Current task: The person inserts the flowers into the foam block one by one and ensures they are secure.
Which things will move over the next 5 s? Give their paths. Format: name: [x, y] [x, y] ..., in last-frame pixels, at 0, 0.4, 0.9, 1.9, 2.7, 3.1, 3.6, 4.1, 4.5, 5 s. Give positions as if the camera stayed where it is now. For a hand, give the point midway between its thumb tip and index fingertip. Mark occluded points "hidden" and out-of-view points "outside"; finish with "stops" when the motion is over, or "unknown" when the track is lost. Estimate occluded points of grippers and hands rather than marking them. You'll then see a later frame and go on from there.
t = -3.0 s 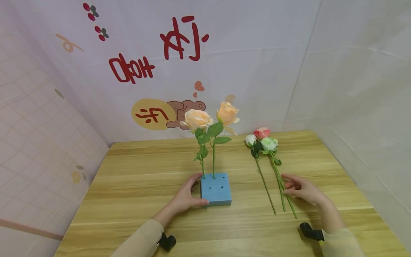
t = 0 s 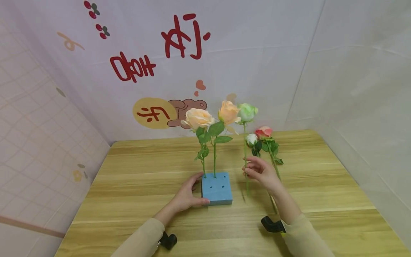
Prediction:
pale green rose: [245, 145] [239, 139] [245, 136] [233, 140] [231, 143] [231, 144] stops
right hand: [246, 166] [239, 163] [239, 157] [228, 162] [226, 164] [226, 166] [227, 168] stops

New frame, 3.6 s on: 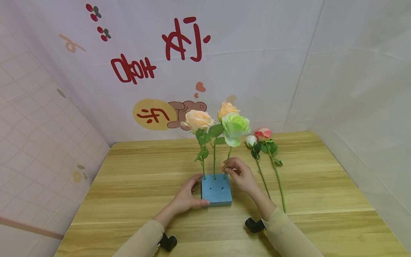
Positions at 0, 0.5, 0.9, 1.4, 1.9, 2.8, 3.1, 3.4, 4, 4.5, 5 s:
right hand: [226, 169] [226, 169] [226, 170] [225, 171] [225, 170] [238, 171] [250, 172] [265, 173] [285, 174] [286, 180] [285, 182]

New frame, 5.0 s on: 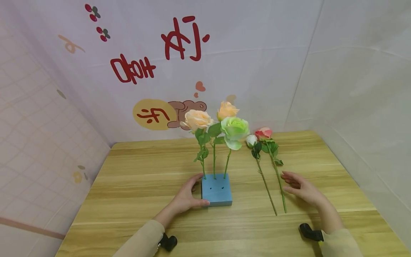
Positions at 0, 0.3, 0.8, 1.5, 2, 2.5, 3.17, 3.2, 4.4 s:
pink-red rose: [275, 164] [275, 164] [274, 164] [274, 164] [273, 162] [271, 161] [272, 145] [272, 144] [264, 122]
right hand: [285, 181] [284, 183] [282, 187] [282, 186] [284, 184] [280, 184] [272, 175] [271, 175] [247, 175]

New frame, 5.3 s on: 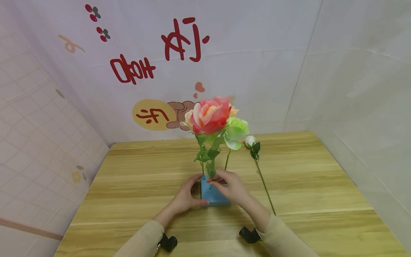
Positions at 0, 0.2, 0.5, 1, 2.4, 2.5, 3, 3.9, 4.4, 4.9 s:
right hand: [209, 184] [207, 185] [206, 183] [206, 182] [206, 183] [206, 183] [208, 184] [207, 182] [211, 182] [220, 184]

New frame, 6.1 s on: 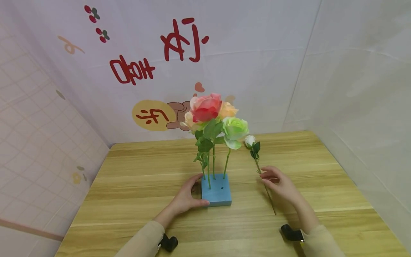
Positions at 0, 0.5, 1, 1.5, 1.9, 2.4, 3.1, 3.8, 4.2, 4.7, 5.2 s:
white rose: [260, 171] [260, 171] [260, 171] [260, 171] [262, 170] [263, 168] [256, 169] [257, 162] [260, 154] [262, 149] [265, 142]
right hand: [263, 176] [267, 181] [266, 186] [265, 189] [269, 183] [273, 182] [274, 182] [272, 179] [270, 174] [266, 172] [262, 171]

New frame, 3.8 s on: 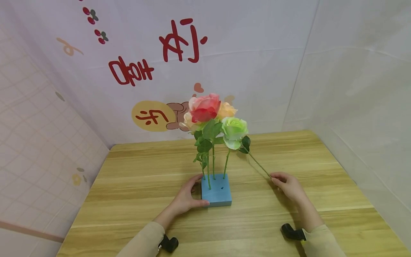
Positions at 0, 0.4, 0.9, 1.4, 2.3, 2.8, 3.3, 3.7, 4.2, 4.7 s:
white rose: [256, 162] [260, 154] [261, 149] [264, 142] [255, 141] [248, 144] [234, 146] [230, 147] [226, 150] [225, 153]
right hand: [272, 178] [270, 174] [266, 172] [262, 171] [248, 172] [239, 176] [229, 177] [225, 177] [223, 179] [222, 181]

